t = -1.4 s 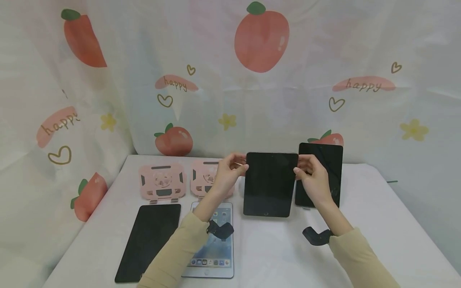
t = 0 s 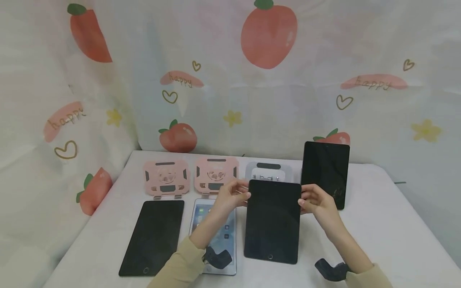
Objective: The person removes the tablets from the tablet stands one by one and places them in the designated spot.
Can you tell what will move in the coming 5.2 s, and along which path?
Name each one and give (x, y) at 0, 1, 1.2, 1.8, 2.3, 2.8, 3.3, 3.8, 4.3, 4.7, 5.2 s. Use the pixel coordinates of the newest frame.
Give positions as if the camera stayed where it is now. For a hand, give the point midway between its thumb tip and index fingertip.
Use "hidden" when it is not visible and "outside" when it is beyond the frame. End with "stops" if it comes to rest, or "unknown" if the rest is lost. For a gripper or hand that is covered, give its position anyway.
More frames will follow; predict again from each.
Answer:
black tablet: (273, 221) (270, 234) (270, 236) (269, 239) (269, 240) stops
left hand: (258, 190) (256, 199) (256, 200) (255, 205) (253, 204) (253, 208) (254, 207) (254, 207) (266, 207) (280, 204) (291, 193)
right hand: (306, 193) (301, 205) (300, 207) (298, 211) (296, 214) (296, 215) (297, 214) (299, 215) (308, 213) (318, 208) (331, 188)

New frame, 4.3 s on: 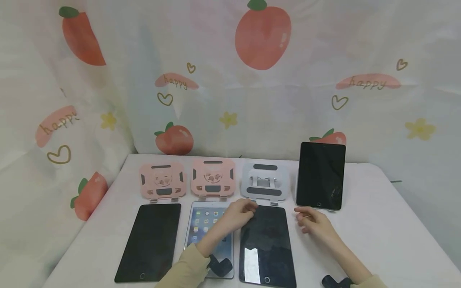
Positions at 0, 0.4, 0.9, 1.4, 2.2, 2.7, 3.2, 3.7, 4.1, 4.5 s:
left hand: (263, 208) (277, 205) (288, 194) (293, 181) (302, 161) (306, 150) (308, 151) (309, 152) stops
right hand: (305, 213) (315, 208) (327, 189) (341, 178) (354, 159) (353, 152) (353, 153) (353, 153) (353, 153) (357, 154)

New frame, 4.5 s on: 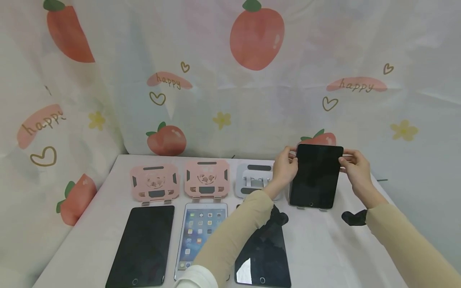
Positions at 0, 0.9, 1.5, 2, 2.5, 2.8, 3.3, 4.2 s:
black tablet: (317, 177) (327, 180) (337, 193) (338, 212) (337, 229) (336, 237) (334, 244) (330, 247)
left hand: (305, 153) (314, 160) (323, 173) (324, 189) (321, 200) (318, 206) (313, 213) (309, 214)
right hand: (347, 154) (360, 159) (372, 172) (373, 186) (366, 198) (361, 204) (355, 209) (352, 212)

